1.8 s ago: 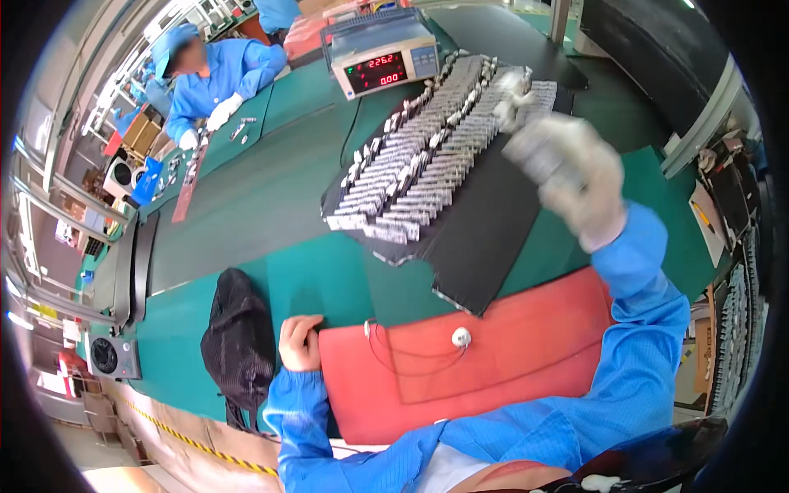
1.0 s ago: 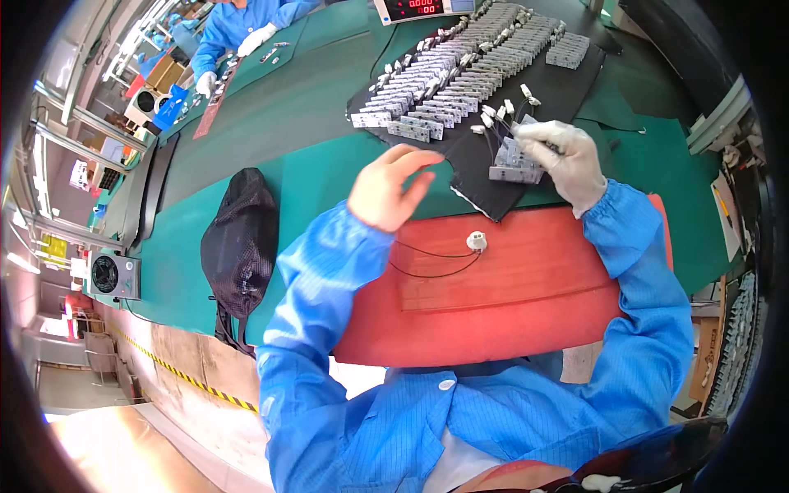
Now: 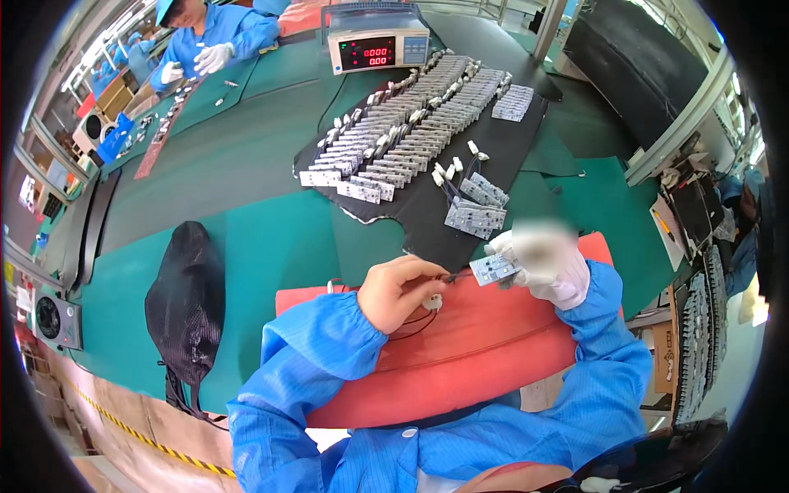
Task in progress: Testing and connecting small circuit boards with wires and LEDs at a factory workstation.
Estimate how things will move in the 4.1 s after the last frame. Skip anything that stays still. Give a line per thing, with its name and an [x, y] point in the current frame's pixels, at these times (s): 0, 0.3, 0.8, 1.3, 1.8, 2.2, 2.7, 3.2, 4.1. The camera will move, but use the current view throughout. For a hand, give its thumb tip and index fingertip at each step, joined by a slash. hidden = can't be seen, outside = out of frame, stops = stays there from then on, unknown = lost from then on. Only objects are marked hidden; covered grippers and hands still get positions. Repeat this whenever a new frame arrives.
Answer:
LED circuit board with wire and plug: [494, 269] [523, 236] [511, 156] [503, 120] [521, 163] [209, 69] stops
LED circuit board with wire and plug: hidden hidden hidden hidden hidden [508, 122] [533, 156] [537, 197] [491, 86]
left hand: [439, 286]/[444, 273] [443, 254]/[445, 239] [437, 219]/[438, 190] [409, 206]/[415, 186] [436, 219]/[431, 199] [316, 115]/[315, 96] [452, 179]/[462, 157] [461, 224]/[472, 205] [405, 185]/[405, 152]
right hand: [525, 282]/[514, 256] [547, 245]/[544, 222] [544, 131]/[521, 124] [548, 95]/[528, 98] [549, 116]/[545, 76] [545, 135]/[535, 114] [571, 154]/[547, 132] [571, 212]/[565, 179] [548, 54]/[510, 48]

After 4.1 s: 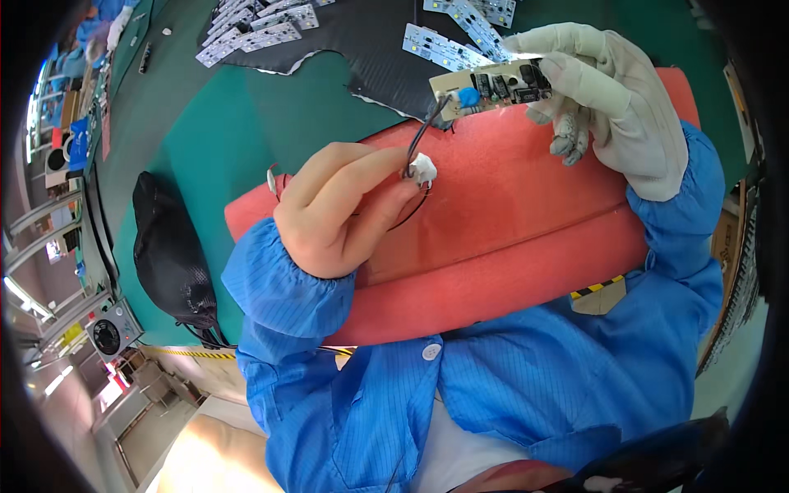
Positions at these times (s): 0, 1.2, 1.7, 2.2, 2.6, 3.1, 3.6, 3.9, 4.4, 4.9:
LED circuit board with wire and plug: [491, 86] [219, 81] stops
LED circuit board with wire and plug: [478, 27] [551, 123] [536, 165] [546, 159] [548, 200] [539, 167] [538, 161] [538, 160] [209, 64] [209, 64]
LED circuit board with wire and plug: [444, 51] [444, 51] [444, 51] [444, 51] [444, 51] [444, 51] [444, 51] [444, 51] [507, 202] [552, 161]
left hand: [405, 185]/[406, 152] [412, 153]/[417, 121] [455, 192]/[459, 170] [473, 213]/[465, 195] [470, 221]/[465, 207] [461, 219]/[467, 199] [454, 224]/[459, 196] [462, 211]/[463, 193] [425, 165]/[443, 130] [472, 211]/[472, 192]
right hand: [548, 54]/[510, 49] [577, 134]/[572, 117] [572, 173]/[545, 162] [579, 197]/[564, 151] [589, 201]/[577, 161] [572, 150]/[554, 143] [579, 151]/[564, 136] [589, 147]/[560, 121] [538, 227]/[541, 223] [583, 188]/[567, 158]

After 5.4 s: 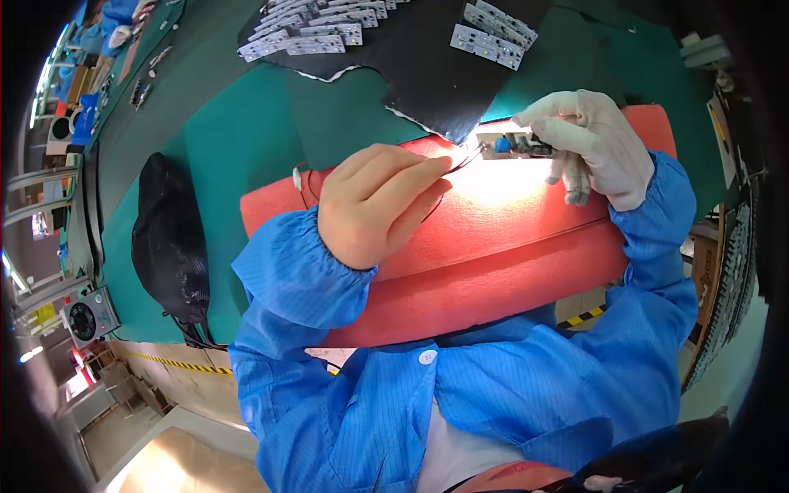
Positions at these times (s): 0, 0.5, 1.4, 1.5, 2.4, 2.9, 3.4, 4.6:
LED circuit board with wire and plug: [515, 144] [513, 124] [180, 47] stops
LED circuit board with wire and plug: [486, 47] [486, 47] [471, 141] [464, 142] [538, 124] [525, 137] [519, 123] [516, 123]
left hand: [438, 190]/[443, 163] [432, 191]/[445, 162] [395, 119]/[414, 71] [395, 110]/[423, 72] [419, 172]/[436, 150] [439, 193]/[449, 159] [426, 195]/[428, 169] [438, 192]/[438, 168]
right hand: [539, 121]/[523, 125] [554, 104]/[535, 112] [498, 133]/[485, 115] [494, 138]/[480, 118] [581, 145]/[558, 101] [553, 113]/[535, 115] [553, 106]/[535, 112] [557, 103]/[533, 99]

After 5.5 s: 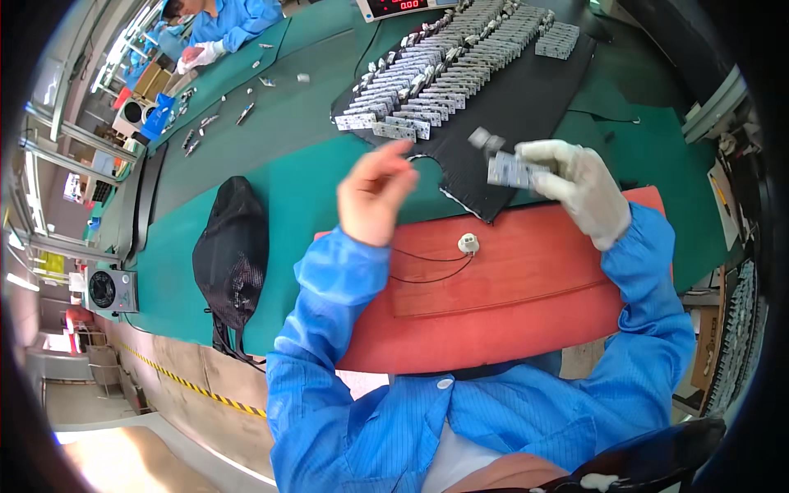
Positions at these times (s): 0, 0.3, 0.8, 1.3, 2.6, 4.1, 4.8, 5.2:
LED circuit board with wire and plug: [520, 165] [525, 169] [540, 210] [532, 205] [533, 200] [537, 214] [537, 210] [272, 93]
LED circuit board with wire and plug: [512, 176] [525, 185] [532, 233] [574, 225] [574, 233] [582, 242] [560, 249] [550, 210]
left hand: [407, 173]/[406, 152] [471, 207]/[480, 202] [463, 233]/[467, 222] [467, 247]/[472, 233] [473, 250]/[474, 227] [467, 258]/[472, 232] [463, 240]/[458, 226] [385, 173]/[386, 154]
right hand: [538, 176]/[530, 144] [562, 166]/[525, 163] [566, 217]/[544, 196] [558, 181]/[560, 226] [563, 184]/[561, 222] [567, 185]/[569, 221] [558, 214]/[557, 229] [571, 217]/[553, 197]

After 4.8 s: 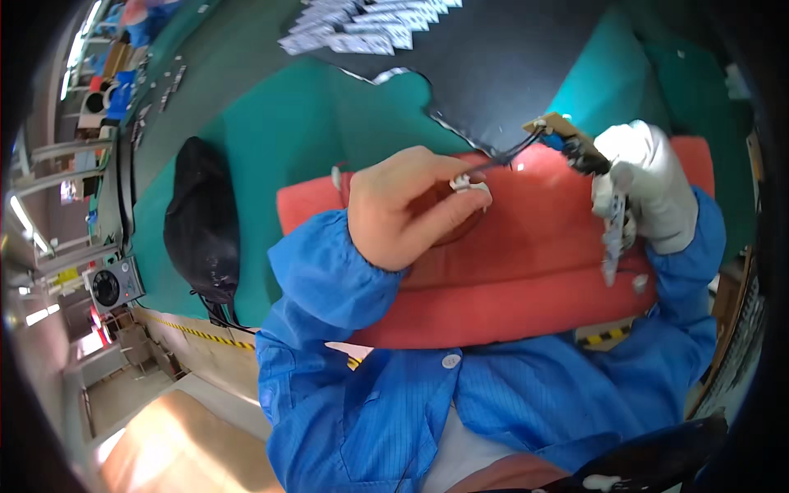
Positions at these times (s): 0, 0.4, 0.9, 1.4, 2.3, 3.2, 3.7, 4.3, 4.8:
LED circuit board with wire and plug: [567, 142] [199, 37] [199, 37] [199, 37] [199, 37] [199, 37] hidden hidden hidden
LED circuit board with wire and plug: [614, 234] [590, 159] [554, 192] [530, 132] [581, 165] [554, 145] [562, 130] [152, 94] hidden
left hand: [467, 192]/[460, 172] [341, 106]/[343, 76] [486, 196]/[502, 178] [477, 198]/[481, 175] [493, 207]/[473, 188] [477, 210]/[480, 193] [482, 194]/[481, 179] [329, 57]/[319, 44] [376, 37]/[353, 9]
right hand: [611, 172]/[600, 182] [629, 179]/[602, 140] [610, 229]/[591, 203] [595, 192]/[560, 139] [607, 174]/[597, 127] [607, 119]/[579, 115] [633, 118]/[592, 109] [630, 79]/[606, 70] [654, 58]/[641, 40]

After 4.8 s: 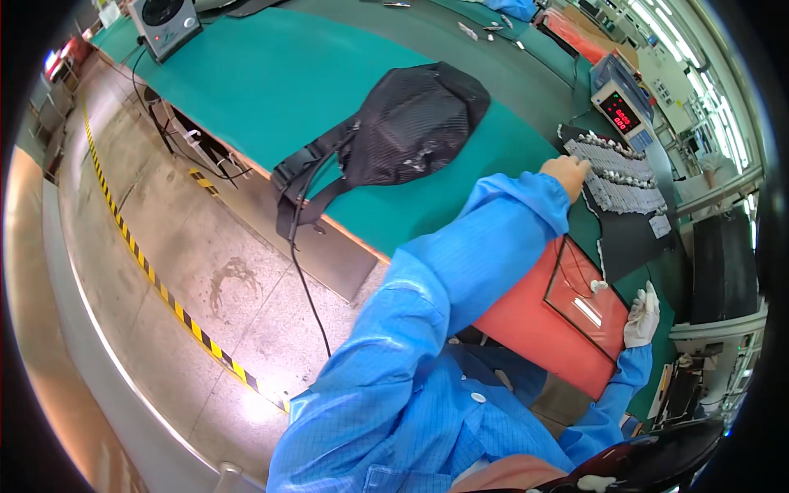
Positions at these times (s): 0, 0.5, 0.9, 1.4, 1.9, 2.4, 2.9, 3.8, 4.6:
LED circuit board with wire and plug: [569, 147] [564, 138] [560, 132] [480, 22] stops
left hand: [577, 186]/[585, 166] [579, 190]/[585, 170] [560, 163]/[563, 138] [541, 156]/[549, 131] [525, 151]/[532, 128] [523, 154]/[533, 129] [524, 161]/[533, 135] stops
right hand: [652, 290]/[650, 281] [655, 296]/[653, 288] [649, 298]/[643, 290] [659, 287]/[650, 278] [662, 217]/[668, 222] [652, 217]/[660, 220] [654, 217]/[651, 220] [667, 223]/[665, 223] [663, 215]/[664, 212]

